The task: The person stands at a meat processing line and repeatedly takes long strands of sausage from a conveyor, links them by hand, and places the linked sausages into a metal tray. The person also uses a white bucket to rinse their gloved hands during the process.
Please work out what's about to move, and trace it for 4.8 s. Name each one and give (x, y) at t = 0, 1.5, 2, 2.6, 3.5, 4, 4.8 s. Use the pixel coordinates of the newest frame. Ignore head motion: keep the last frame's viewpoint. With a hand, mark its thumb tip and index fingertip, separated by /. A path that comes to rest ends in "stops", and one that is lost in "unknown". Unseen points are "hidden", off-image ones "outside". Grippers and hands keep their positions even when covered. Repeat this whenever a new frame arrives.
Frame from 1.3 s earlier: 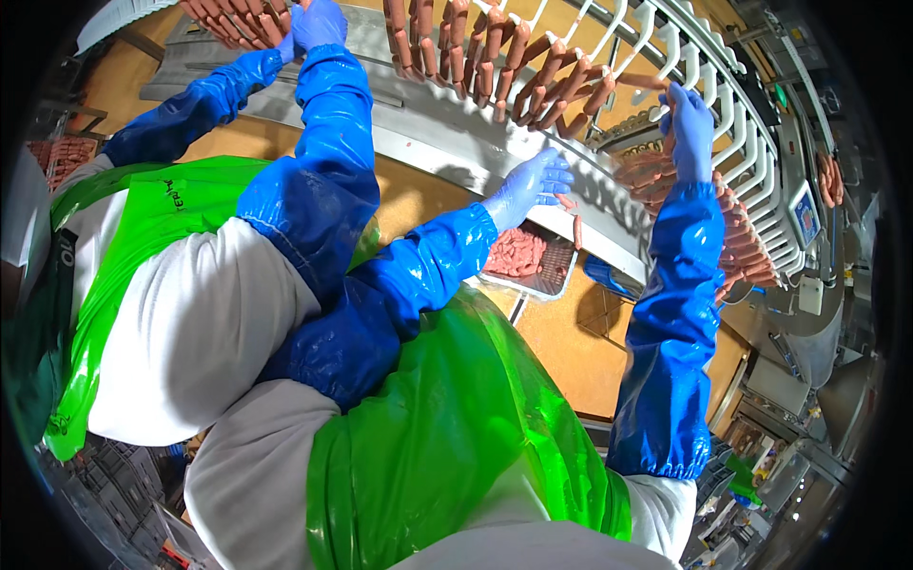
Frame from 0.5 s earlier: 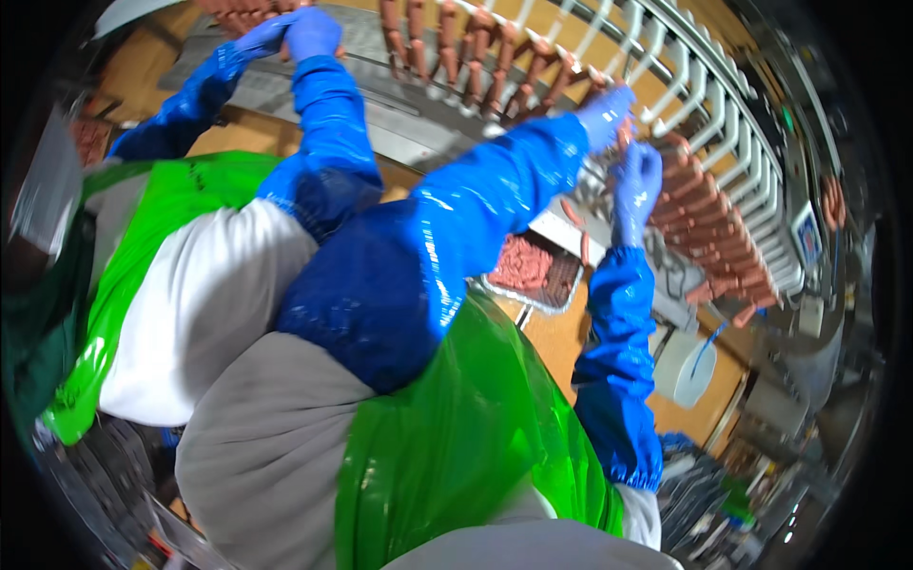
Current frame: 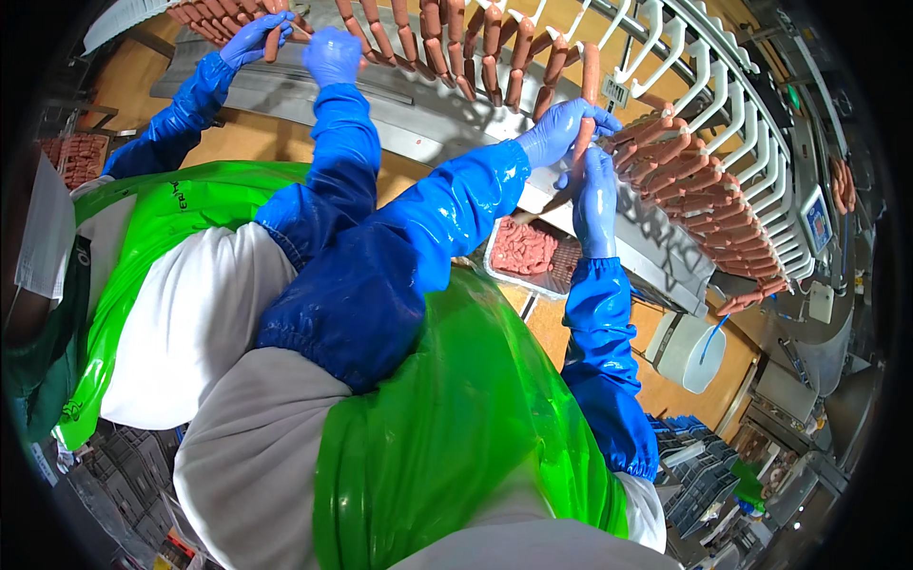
first strand of linked sausages: (585, 131) (558, 80) (488, 84) (515, 61) (502, 69) (436, 47) (455, 44)
left hand: (598, 111)/(608, 130) (510, 108)/(505, 97) (477, 81)/(486, 83) (477, 97)/(471, 105) (475, 79)/(480, 82) (420, 81)/(423, 86) (457, 58)/(458, 66)
right hand: (582, 154)/(582, 155) (544, 93)/(531, 98) (506, 111)/(506, 99) (506, 85)/(503, 76) (470, 67)/(473, 80) (439, 74)/(441, 81) (503, 65)/(475, 57)

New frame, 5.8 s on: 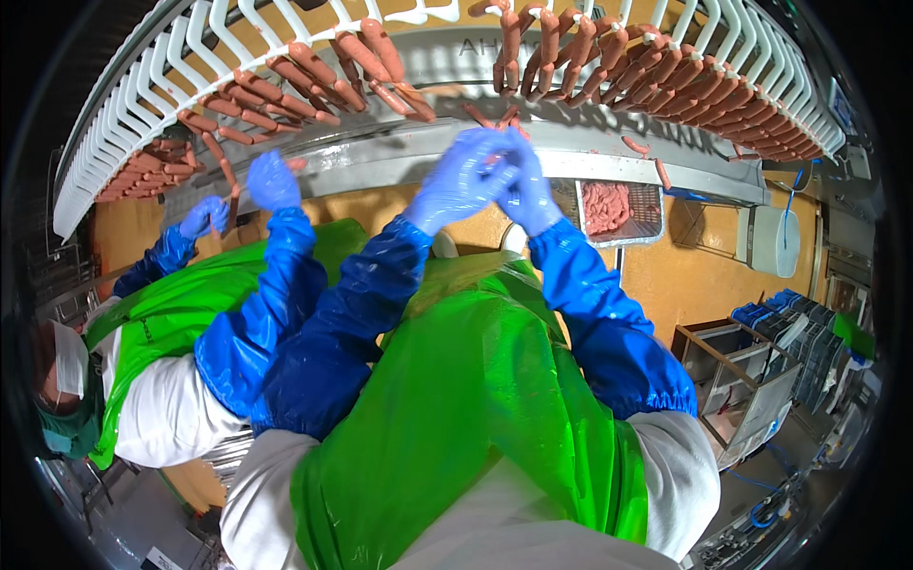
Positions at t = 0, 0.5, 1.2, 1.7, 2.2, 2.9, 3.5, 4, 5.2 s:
second strand of linked sausages: (506, 54) (506, 54) (524, 35) (603, 93) (585, 122) (591, 115) (586, 113) (522, 103) (506, 61)
left hand: (509, 164)/(508, 144) (500, 156)/(491, 129) outside (591, 75)/(605, 100) (579, 190)/(578, 185) (526, 195)/(513, 203) (527, 49)/(518, 43) (524, 80)/(533, 98) (499, 67)/(498, 71)
right hand: (510, 129)/(488, 138) (564, 91)/(566, 74) outside/(660, 44) (657, 68)/(655, 100) (599, 186)/(592, 193) (628, 111)/(625, 118) (635, 94)/(648, 110) (539, 57)/(524, 62) (499, 90)/(505, 66)

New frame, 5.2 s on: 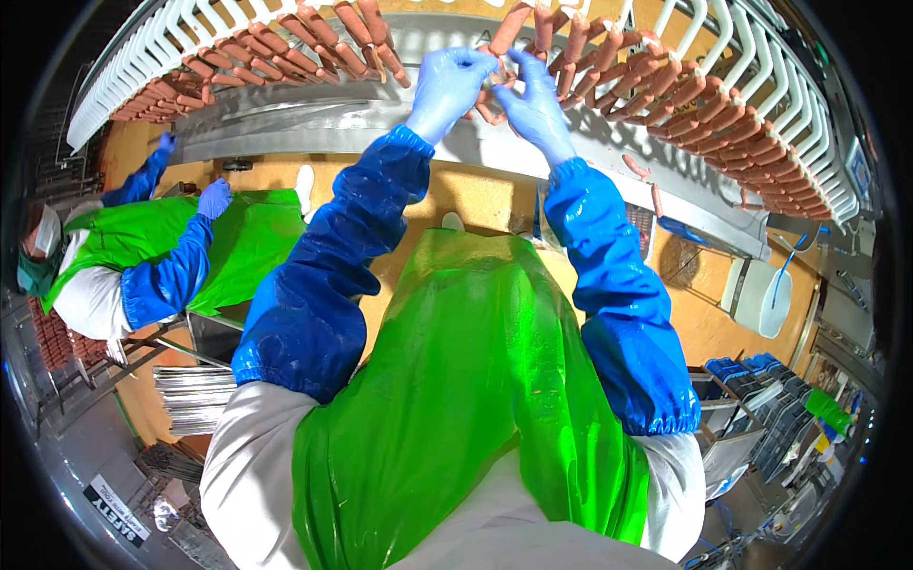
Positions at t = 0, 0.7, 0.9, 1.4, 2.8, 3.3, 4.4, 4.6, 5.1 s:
second strand of linked sausages: (499, 57) (483, 63) (480, 18) (520, 43) (520, 43) (520, 43) hidden hidden hidden
third strand of linked sausages: (606, 60) (606, 60) (632, 72) (655, 105) (629, 117) (607, 158) (610, 155) (632, 160) (634, 147)
left hand: (493, 61)/(494, 66) (449, 7)/(456, 13) outside (593, 100)/(591, 91) (590, 94)/(595, 109) (575, 141)/(575, 161) (619, 207)/(616, 209) (655, 217)/(660, 207) (636, 128)/(624, 103)
right hand: (493, 85)/(505, 63) (597, 74)/(598, 68) (627, 60)/(629, 63) (648, 119)/(633, 127) (619, 134)/(615, 133) (600, 189)/(591, 179) (630, 185)/(615, 188) (662, 183)/(650, 193) (687, 175)/(678, 191)

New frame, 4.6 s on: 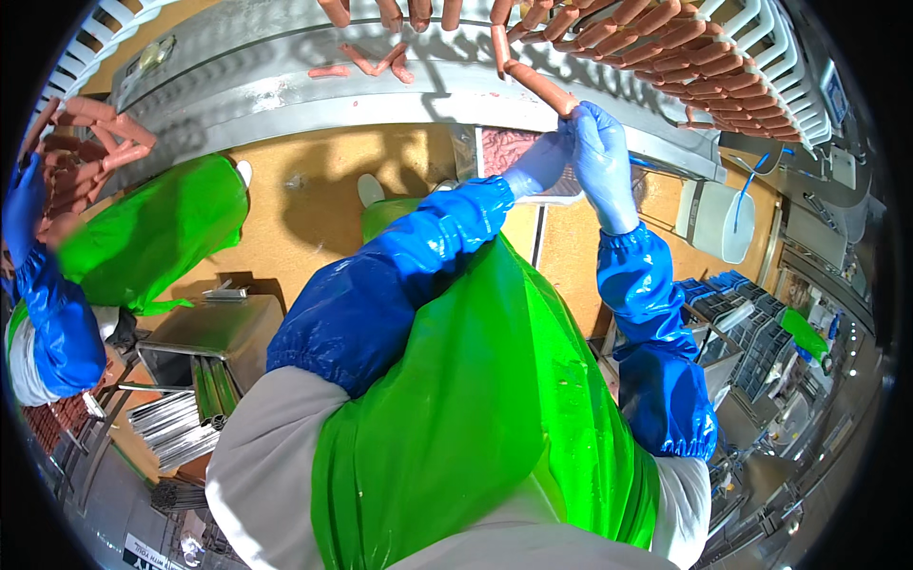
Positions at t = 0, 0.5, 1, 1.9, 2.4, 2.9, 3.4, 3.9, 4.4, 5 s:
third strand of linked sausages: (536, 85) (532, 68) (502, 93) (519, 46) outside outside outside outside hidden hidden
short curved sausage piece: (555, 95) (555, 95) (555, 95) (555, 95) (544, 94) (533, 97) hidden hidden hidden hidden
short sausage piece: (585, 130) (585, 130) (585, 130) (585, 130) (568, 91) hidden hidden hidden hidden hidden
thin sausage scrap: (359, 60) (359, 60) (359, 60) (359, 60) (359, 60) (381, 65) (447, 90) (528, 132) (461, 144) (374, 167)
left hand: (577, 151)/(583, 138) (541, 48)/(523, 22) (501, 110)/(519, 106) (504, 43)/(507, 40) (371, 128)/(368, 117) (370, 73)/(369, 74) (477, 134)/(476, 130) (511, 119)/(504, 118) (548, 130)/(549, 139) (370, 186)/(374, 203)
right hand: (576, 109)/(561, 123) (602, 92)/(593, 117) (541, 121)/(532, 140) (550, 108)/(565, 99) (557, 94)/(557, 89) (530, 98)/(530, 93) (488, 137)/(480, 132) (531, 152)/(526, 149) (544, 148)/(538, 138) (415, 74)/(437, 68)

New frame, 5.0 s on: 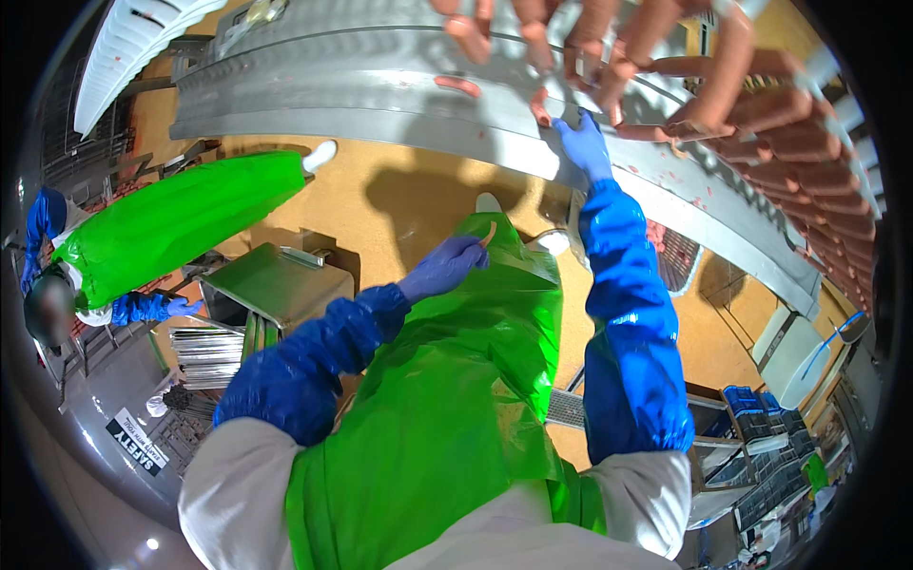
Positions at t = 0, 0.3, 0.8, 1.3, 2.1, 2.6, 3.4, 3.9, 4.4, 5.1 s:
fourth strand of linked sausages: (814, 257) (814, 257) (814, 257) (814, 257) (814, 257) (814, 257) (814, 257) (798, 239) (845, 346) (874, 310)
small straight sausage piece: (456, 85) (441, 80) (624, 142) (674, 344) hidden hidden hidden hidden hidden hidden
thin sausage scrap: (488, 235) (383, 223) (444, 219) hidden hidden hidden hidden hidden hidden hidden
small bent sausage piece: (541, 107) (456, 77) (604, 158) hidden hidden hidden hidden hidden hidden hidden
left hand: (478, 250)/(477, 266) (386, 249)/(397, 262) (439, 231)/(445, 244) (635, 315)/(645, 308) (785, 411)/(787, 404) (790, 388)/(786, 387) (779, 337)/(773, 329) (801, 337)/(806, 322) (872, 293)/(864, 277) (867, 314)/(861, 306)
right hand: (556, 120)/(580, 117) (443, 85)/(466, 81) (586, 157)/(588, 159) (650, 331)/(680, 295) (688, 544)/(683, 547) (760, 438)/(760, 428) (798, 278)/(799, 265) (795, 254)/(796, 250) (835, 370)/(825, 378) (872, 334)/(866, 326)

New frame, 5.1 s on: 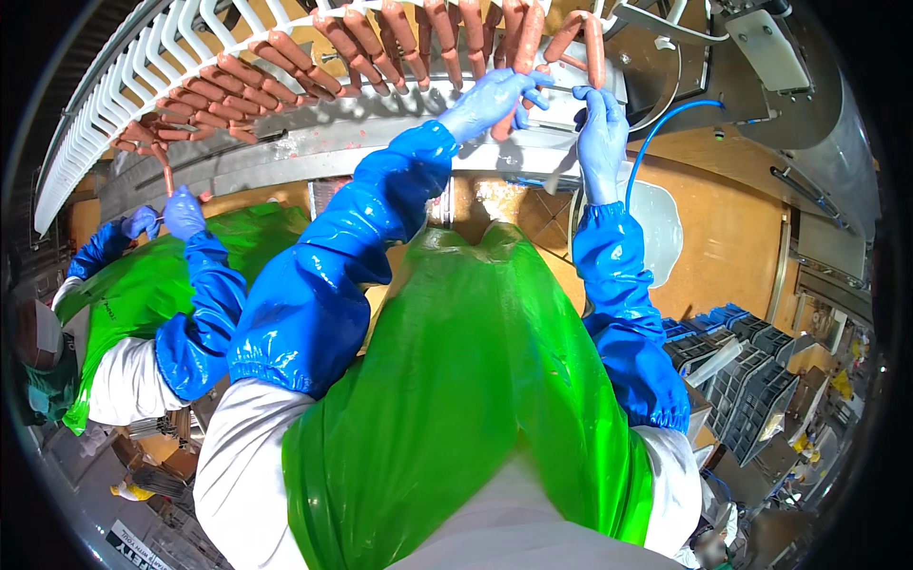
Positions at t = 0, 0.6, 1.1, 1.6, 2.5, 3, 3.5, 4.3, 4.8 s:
fourth strand of linked sausages: (528, 64) (548, 72) (546, 47) (547, 45) (517, 46) (560, 45) (582, 67) (516, 47) (516, 47)
left hand: (536, 80)/(548, 88) (574, 95)/(572, 91) (554, 56)/(536, 23) (540, 72)/(542, 63) (362, 153)/(360, 155) (575, 106)/(571, 96) (567, 118)/(559, 96) (406, 209)/(395, 205) (416, 225)/(405, 210)
right hand: (588, 92)/(574, 95) (553, 78)/(550, 67) (554, 49)/(532, 57) (541, 67)/(522, 77) (489, 74)/(497, 82) (560, 81)/(548, 74) (605, 74)/(604, 66) (557, 116)/(558, 105) (467, 96)/(465, 94)

